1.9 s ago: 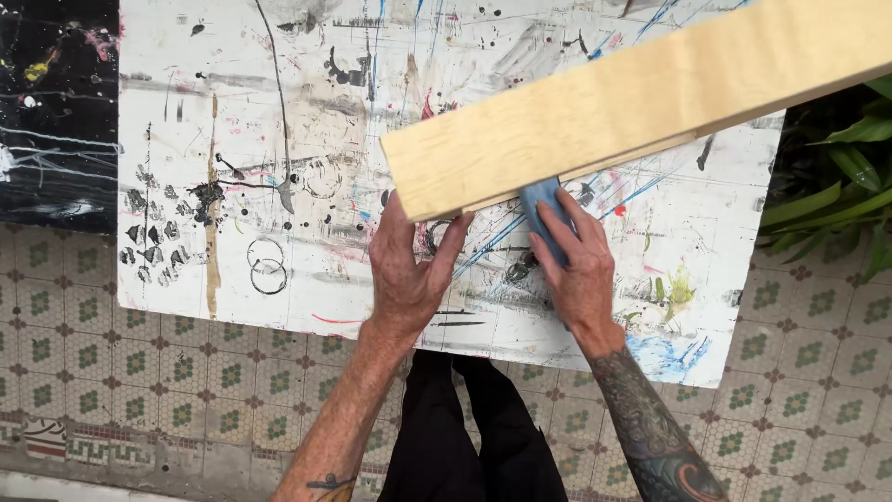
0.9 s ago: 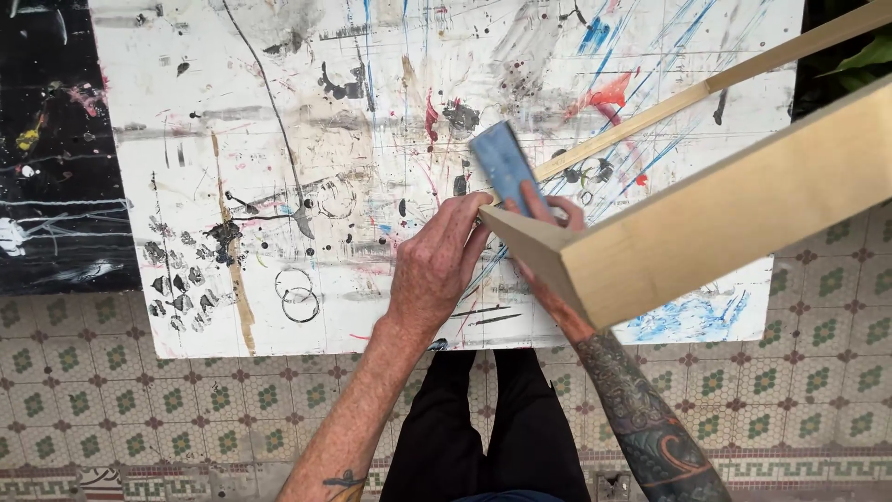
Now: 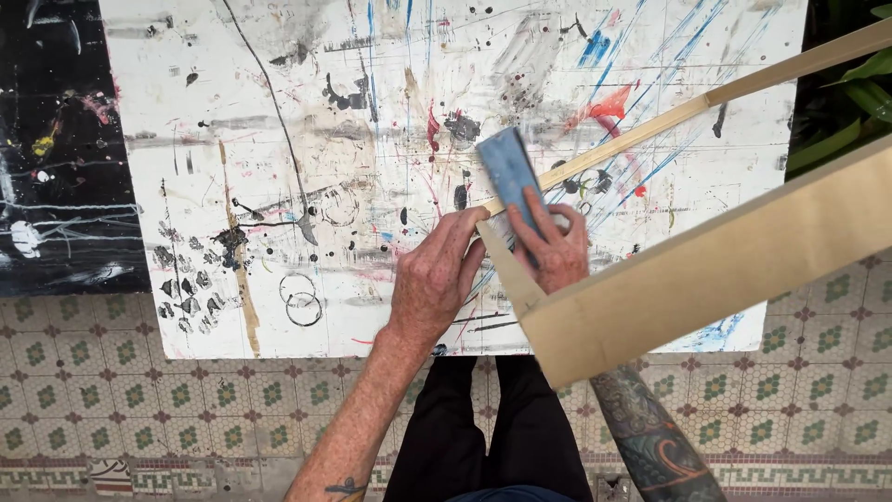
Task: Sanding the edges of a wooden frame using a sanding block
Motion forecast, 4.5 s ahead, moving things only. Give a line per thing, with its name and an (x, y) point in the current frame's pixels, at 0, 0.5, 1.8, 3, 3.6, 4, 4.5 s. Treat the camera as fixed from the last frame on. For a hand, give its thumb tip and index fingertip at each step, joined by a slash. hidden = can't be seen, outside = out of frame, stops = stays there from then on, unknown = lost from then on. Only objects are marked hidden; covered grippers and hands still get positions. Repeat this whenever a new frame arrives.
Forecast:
light wooden frame: (599, 153) (607, 147) (574, 169) (599, 154) (572, 164) (623, 144) (594, 159)
blue sanding block: (514, 181) (554, 182) (604, 158) (626, 156) (594, 167) (666, 128) (605, 159)
left hand: (481, 243)/(487, 213) (480, 243)/(487, 212) (481, 257)/(482, 222) (487, 243)/(484, 227) (486, 237)/(481, 214) (489, 237)/(482, 215) (484, 231)/(470, 222)
right hand: (523, 236)/(514, 208) (558, 238)/(551, 207) (601, 217)/(596, 183) (636, 216)/(624, 187) (609, 233)/(605, 198) (664, 197)/(669, 153) (623, 218)/(612, 185)

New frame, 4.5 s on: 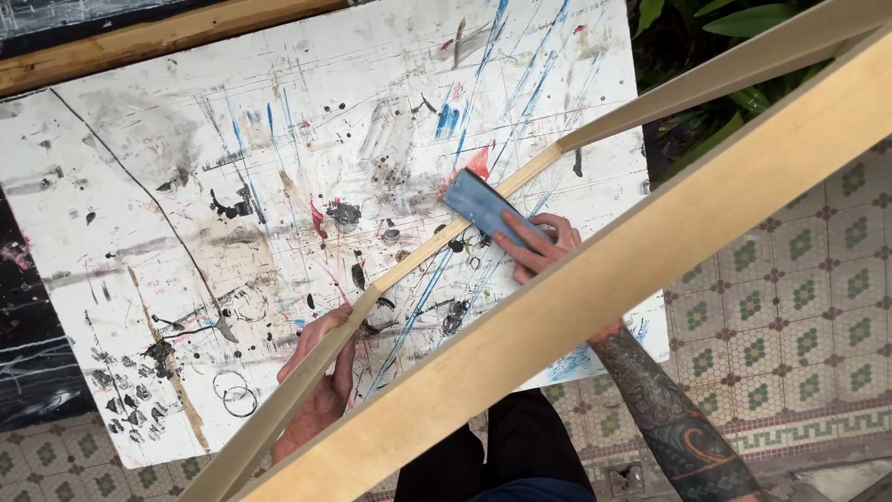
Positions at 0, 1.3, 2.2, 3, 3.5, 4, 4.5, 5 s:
light wooden frame: (443, 237) (466, 224) (472, 218) (472, 212) (472, 215) (467, 209) (437, 229) (440, 224)
blue sanding block: (486, 211) (521, 191) (536, 186) (540, 178) (521, 173) (546, 155) (485, 209) (495, 182)
left hand: (351, 325)/(331, 324) (364, 344)/(345, 330) (348, 322)/(335, 301) (309, 272)/(297, 249) (307, 270)/(295, 248) (307, 263)/(295, 242) stops
right hand: (518, 260)/(495, 236) (549, 227)/(533, 199) (549, 240)/(538, 202) (563, 222)/(541, 200) (553, 217)/(531, 194) (557, 210)/(541, 189) (510, 249)/(492, 228) (503, 240)/(487, 216)

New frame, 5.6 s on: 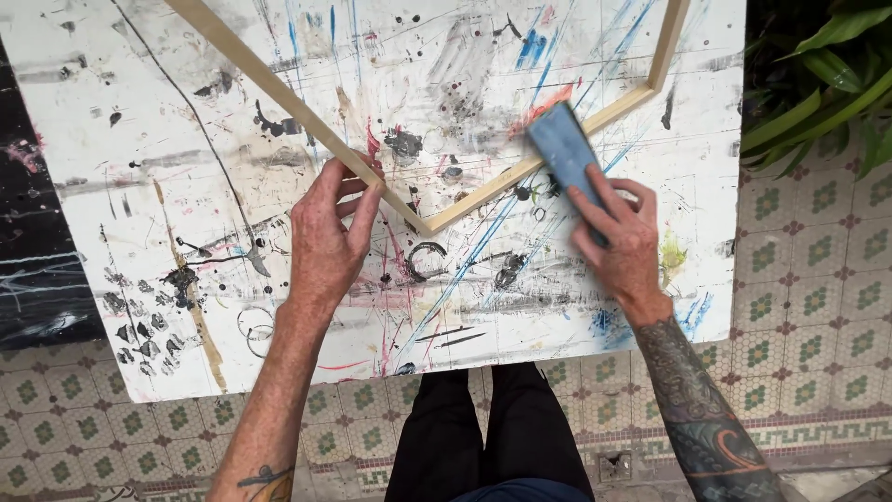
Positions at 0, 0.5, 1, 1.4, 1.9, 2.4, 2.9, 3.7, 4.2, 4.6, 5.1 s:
light wooden frame: (516, 173) (556, 145) (544, 146) (557, 138) (537, 152) (533, 149) (546, 148) (538, 146) (523, 189) outside (518, 144)
blue sanding block: (570, 158) (507, 153) (509, 192) (529, 177) (455, 210) (479, 194) (459, 214) (633, 262) (650, 260) (549, 236) (428, 204)
left hand: (376, 181)/(365, 155) (381, 177)/(369, 150) (379, 176)/(365, 147) (377, 177)/(365, 144) (381, 178)/(362, 138) (382, 181)/(366, 150) (383, 186)/(367, 150) (386, 217)/(378, 195) (382, 259)/(359, 206) (604, 186)/(633, 14) (526, 246)/(603, 146)
right hand: (568, 212)/(557, 186) (531, 210)/(517, 184) (524, 239)/(507, 217) (517, 241)/(516, 209) (471, 260)/(465, 231) (480, 257)/(468, 231) (486, 265)/(470, 242) (638, 304)/(639, 282) (634, 297)/(649, 264) (550, 287)/(552, 254) (446, 256)/(456, 208)

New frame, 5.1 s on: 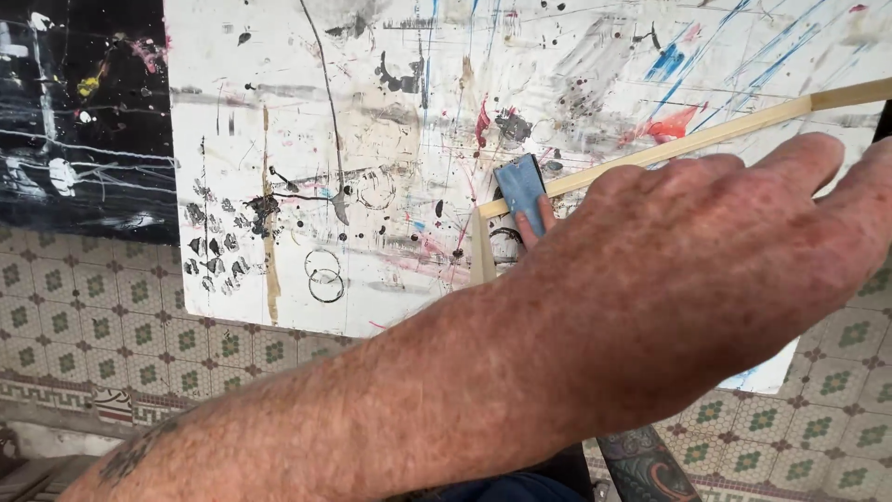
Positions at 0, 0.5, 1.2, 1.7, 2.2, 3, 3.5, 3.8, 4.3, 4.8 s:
blue sanding block: (524, 195) (529, 198) (526, 214) (530, 187) (559, 206) (509, 207) (560, 184) (566, 191) (519, 212) (546, 172)
left hand: (721, 249)/(863, 168) (476, 246)/(462, 188) (485, 237)/(490, 213) stops
right hand: (528, 249)/(552, 205) (527, 245)/(522, 213) (529, 256)/(521, 222) (528, 236)/(525, 201) (543, 251)/(537, 217) (511, 250)/(508, 215) (546, 235)/(541, 201) (549, 243)/(545, 208) (527, 252)/(519, 218) (540, 230)/(536, 194)

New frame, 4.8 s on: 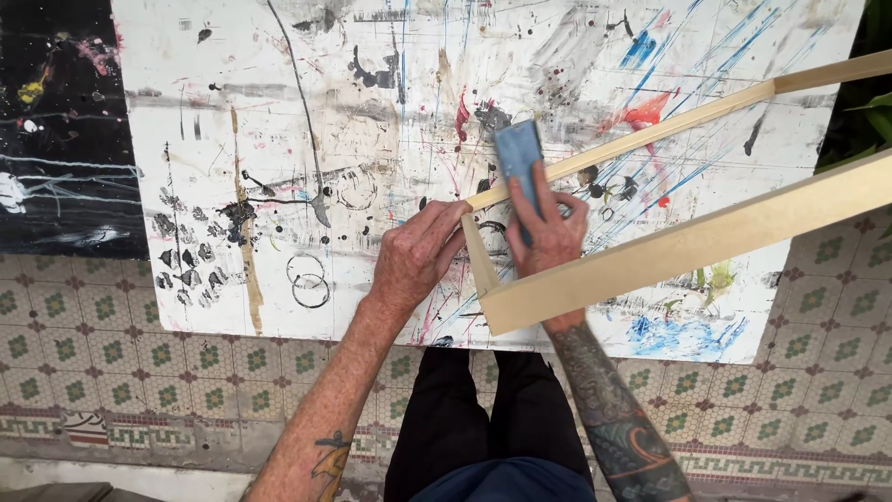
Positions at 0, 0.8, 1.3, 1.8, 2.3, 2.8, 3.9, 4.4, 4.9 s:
light wooden frame: (620, 145) (621, 147) (637, 146) (636, 144) (682, 124) (660, 136) (613, 151) (663, 129) (604, 155)
blue sanding block: (523, 167) (503, 208) (567, 158) (533, 197) (611, 138) (593, 172) (680, 109) (635, 158) (657, 113)
left hand: (465, 232)/(468, 211) (458, 236)/(468, 214) (463, 238)/(470, 213) (482, 250)/(478, 211) (477, 240)/(485, 211) (464, 241)/(471, 220) (552, 186)/(570, 171) stops
right hand: (520, 225)/(514, 190) (515, 253)/(506, 221) (559, 217)/(553, 181) (549, 243)/(537, 210) (592, 201)/(590, 163) (600, 216)/(594, 183) (659, 169)/(662, 130) (637, 201)/(634, 167) (650, 174)/(652, 133)

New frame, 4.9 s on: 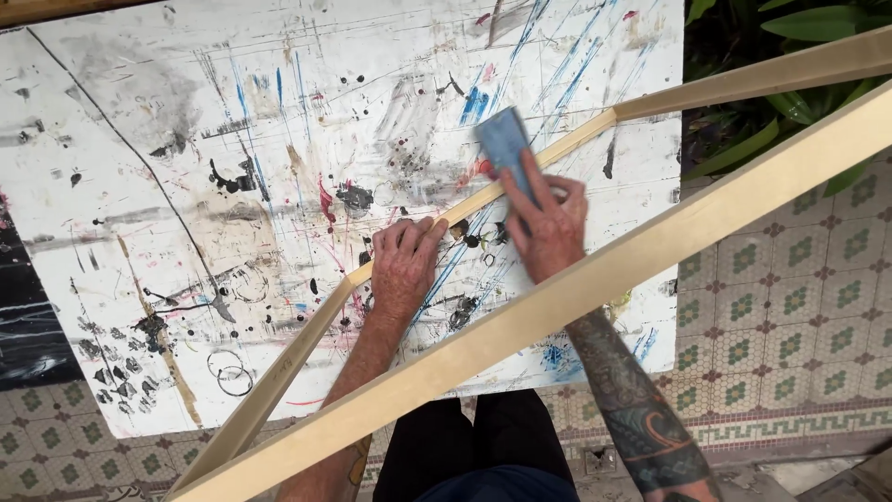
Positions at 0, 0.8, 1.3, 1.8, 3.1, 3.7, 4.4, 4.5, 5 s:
light wooden frame: (477, 201) (517, 174) (483, 192) (520, 172) (480, 204) (479, 203) (475, 205) (519, 167) (479, 191)
blue sanding block: (509, 156) (485, 204) (549, 137) (482, 196) (525, 160) (527, 166) (504, 159) (489, 198) (532, 147)
right hand: (521, 213)/(507, 178) (504, 244)/(487, 213) (543, 202)/(531, 169) (508, 234)/(491, 205) (548, 203)/(533, 173) (548, 213)/(533, 183) (527, 205)/(507, 173) (516, 242)/(494, 213) (534, 209)/(519, 178)

